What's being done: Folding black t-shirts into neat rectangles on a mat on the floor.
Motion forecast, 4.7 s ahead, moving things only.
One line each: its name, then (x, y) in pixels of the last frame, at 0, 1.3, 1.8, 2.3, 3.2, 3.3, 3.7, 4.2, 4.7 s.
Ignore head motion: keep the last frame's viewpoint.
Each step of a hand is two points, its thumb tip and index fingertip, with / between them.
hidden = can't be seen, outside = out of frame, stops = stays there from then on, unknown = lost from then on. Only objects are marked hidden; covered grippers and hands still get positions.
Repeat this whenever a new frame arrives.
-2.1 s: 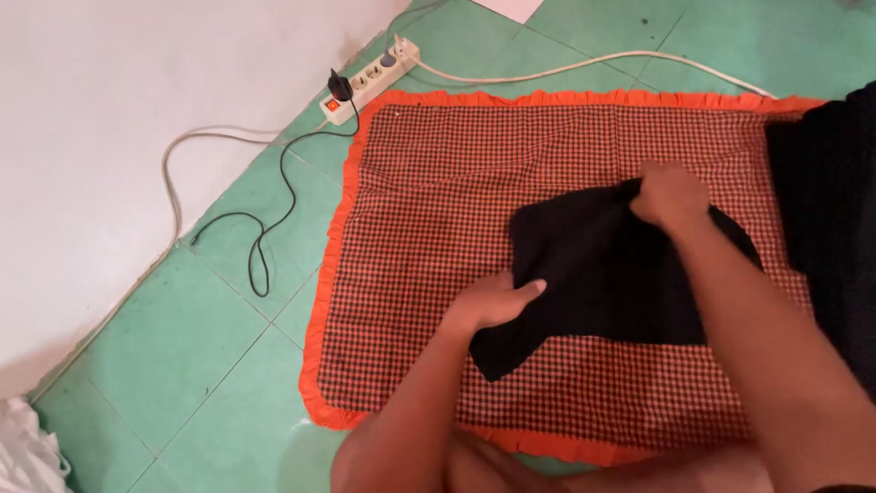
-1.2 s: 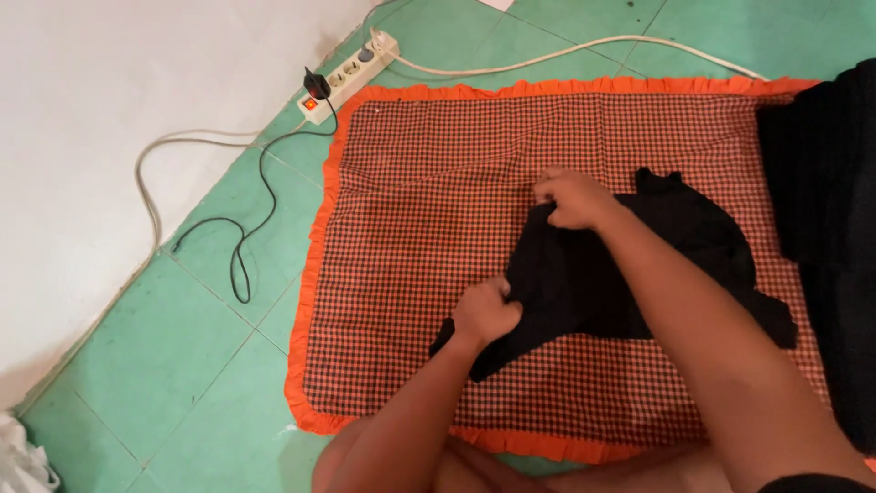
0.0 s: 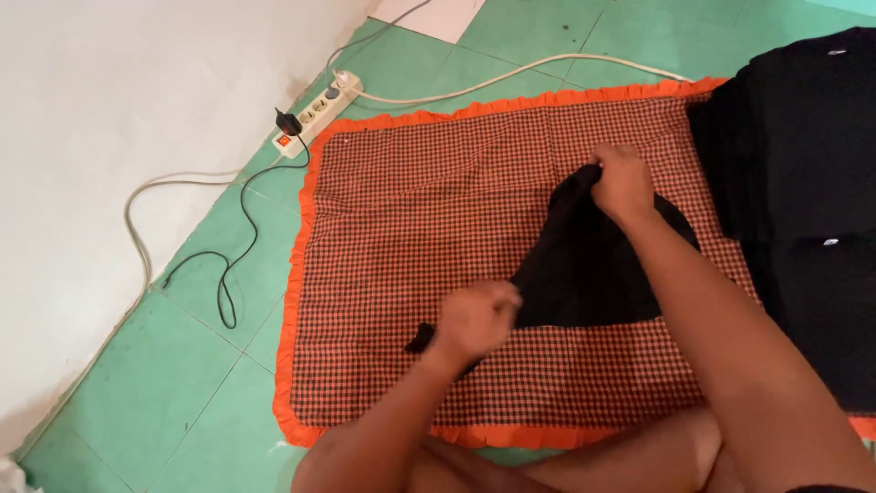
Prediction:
black t-shirt: (591, 263) (667, 292) (601, 288) (585, 288) (588, 290) (586, 290) (587, 285) (551, 248) (540, 254)
left hand: (515, 297)/(515, 298) (616, 327)/(615, 308) (517, 322)/(503, 316) (503, 304)/(491, 305) (491, 299)/(474, 291) (490, 300)/(476, 300) (479, 301)/(473, 305) (425, 296)/(425, 302) (407, 304)/(411, 310)
right hand: (603, 181)/(594, 161) (733, 146)/(725, 100) (555, 202)/(540, 202) (534, 237)/(525, 220) (540, 226)/(535, 217) (536, 226)/(534, 216) (529, 184)/(523, 185) (439, 153)/(434, 149) (415, 179)/(412, 175)

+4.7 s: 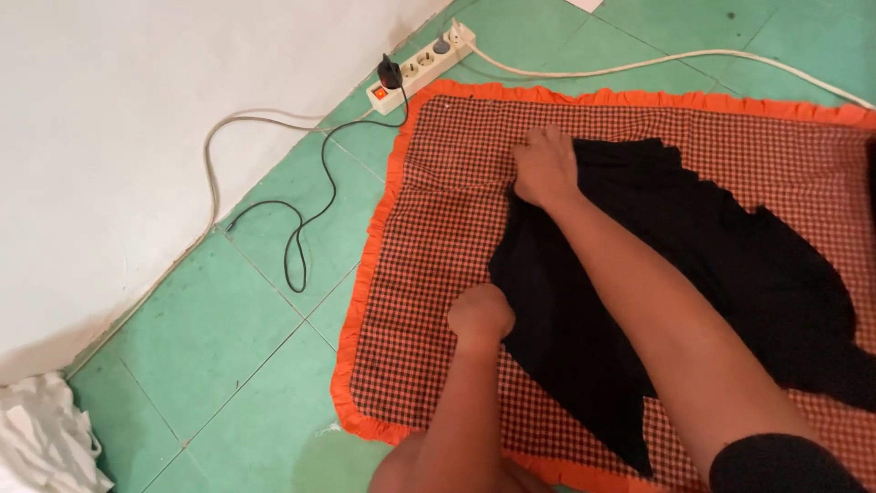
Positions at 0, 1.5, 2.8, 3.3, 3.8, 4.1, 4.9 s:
black t-shirt: (664, 288) (639, 283) (632, 267) (612, 261) (619, 261) (626, 270) (634, 291)
left hand: (492, 307)/(493, 314) (490, 311)/(493, 321) (430, 280)/(423, 275) (589, 372)/(578, 340) (577, 350)/(570, 339) (545, 350)/(536, 346) (626, 261)/(629, 248)
right hand: (525, 167)/(522, 162) (525, 173)/(511, 170) (493, 172)/(485, 156) (815, 371)/(841, 361) (806, 353)/(813, 349) (822, 381)/(813, 372) (796, 284)/(816, 271)

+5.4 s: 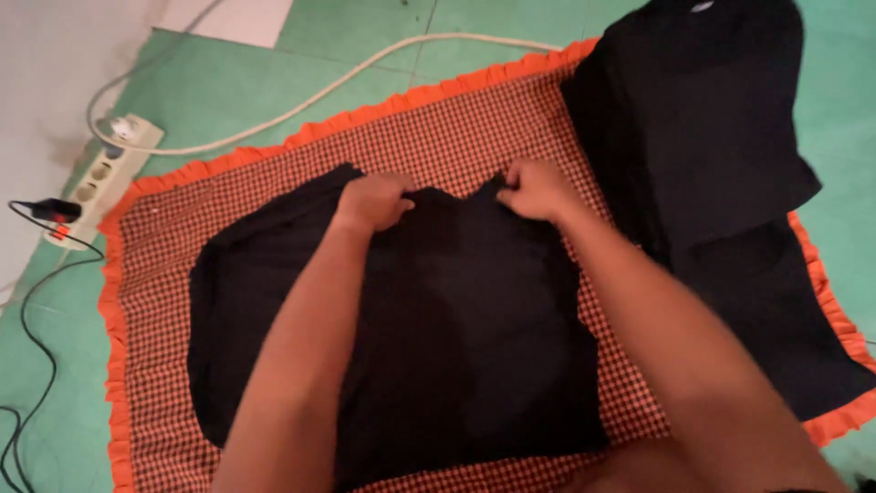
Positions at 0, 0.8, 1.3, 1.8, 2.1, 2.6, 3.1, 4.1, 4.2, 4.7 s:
black t-shirt: (404, 326) (400, 303) (396, 304) (396, 320) (388, 319) (390, 306) (390, 315) (378, 350) stops
left hand: (413, 203)/(408, 191) (377, 177)/(364, 156) (443, 237)/(434, 215) (374, 468)/(358, 464) (240, 454)/(232, 433) (276, 411)/(255, 408) (227, 389)/(237, 378) outside/(163, 481) outside (178, 479)/(172, 467)
right hand: (497, 193)/(508, 185) (517, 166)/(517, 125) (517, 207)/(517, 157) (570, 362)/(603, 346) (567, 394)/(589, 372) (565, 390)/(590, 372) (573, 396)/(579, 340) (613, 403)/(593, 383) (608, 412)/(591, 392) (508, 373)/(510, 338)

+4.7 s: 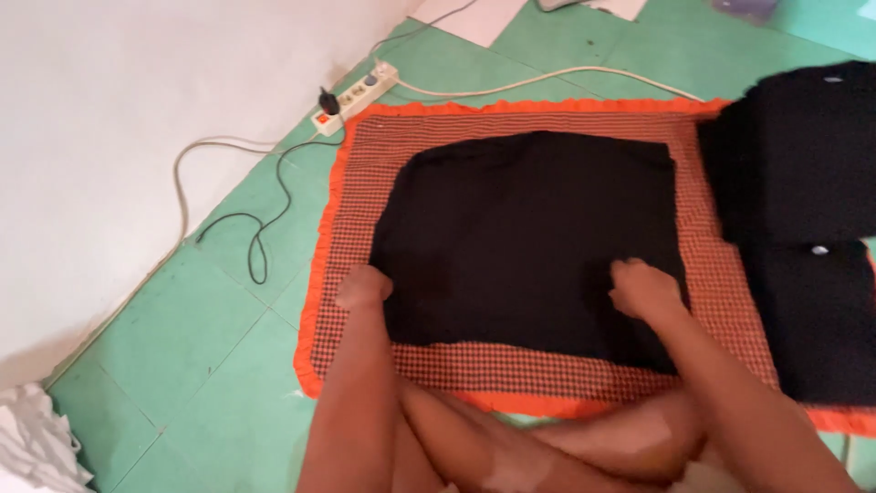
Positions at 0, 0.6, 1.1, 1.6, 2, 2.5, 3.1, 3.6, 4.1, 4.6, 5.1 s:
black t-shirt: (531, 249) (524, 237) (516, 235) (510, 230) (510, 237) (512, 234) (519, 236) (519, 236) (516, 234) (522, 238) (526, 244)
left hand: (375, 284)/(363, 283) (386, 253)/(366, 252) (368, 254)/(357, 258) (359, 255)/(346, 261) (371, 252)/(343, 251) (449, 327)/(430, 316) (427, 311)/(419, 305) (441, 320)/(440, 311) (441, 326)/(446, 323) (441, 331)/(445, 325) (366, 283)/(360, 292)
right hand: (615, 298)/(621, 277) (419, 164)/(409, 148) (406, 153)/(403, 148) (396, 154)/(392, 151) (468, 189)/(467, 173) (655, 318)/(681, 317) (661, 325)/(679, 323) (643, 345)/(671, 329) (660, 362)/(670, 338) (604, 336)/(602, 280) (554, 327)/(553, 299)

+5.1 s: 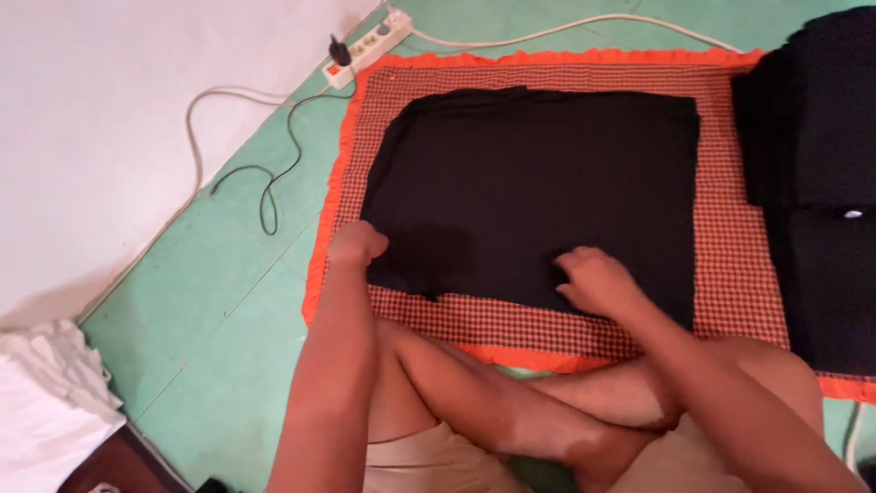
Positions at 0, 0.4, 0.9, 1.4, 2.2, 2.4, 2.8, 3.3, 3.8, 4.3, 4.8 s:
left hand: (375, 241)/(369, 250) (386, 275)/(373, 276) (372, 247)/(372, 242) (365, 271)/(362, 280) (354, 237)/(352, 235) (381, 232)/(379, 215) (359, 229)/(359, 211) (373, 286)/(353, 292) (381, 270)/(379, 263) (369, 272)/(369, 289) (370, 237)/(359, 247)
right hand: (561, 289)/(562, 262) (422, 317)/(406, 286) (423, 286)/(428, 271) (410, 304)/(415, 298) (431, 273)/(427, 264) (421, 276)/(419, 254) (423, 275)/(419, 254) (419, 310)/(416, 285) (421, 280)/(430, 265) (406, 304)/(404, 296) (402, 231)/(389, 219)

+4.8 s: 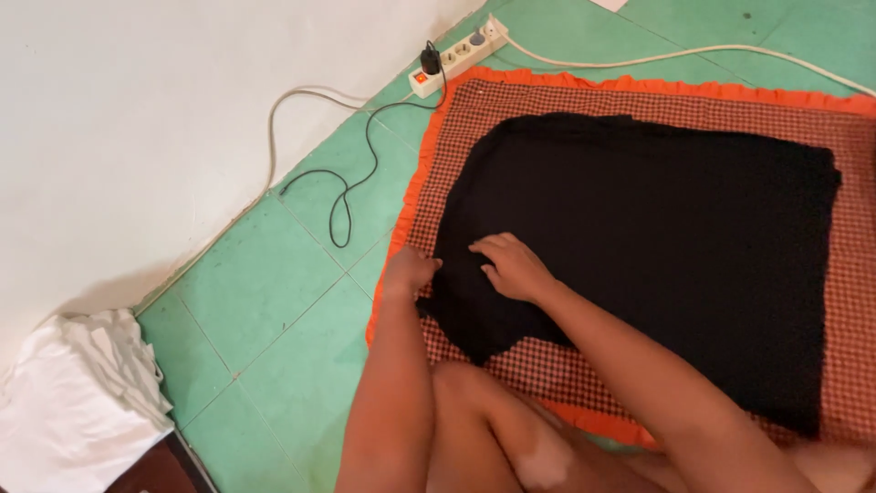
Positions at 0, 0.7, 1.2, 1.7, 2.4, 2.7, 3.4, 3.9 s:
black t-shirt: (637, 257) (621, 245) (640, 262) (640, 262) (627, 244) (628, 245) (642, 246) (625, 239)
left hand: (441, 262)/(428, 271) (438, 256)/(427, 269) (452, 307)/(425, 304) (449, 297)/(442, 287) (560, 332)/(563, 317) (525, 335)/(537, 318) (545, 323)/(543, 315) (539, 326)/(533, 325)
right hand: (485, 266)/(471, 250) (460, 275)/(453, 242) (496, 345)/(496, 316) (503, 349)/(499, 338) (744, 402)/(760, 387) (757, 410)/(761, 395) (655, 369)/(663, 349) (779, 390)/(778, 395)

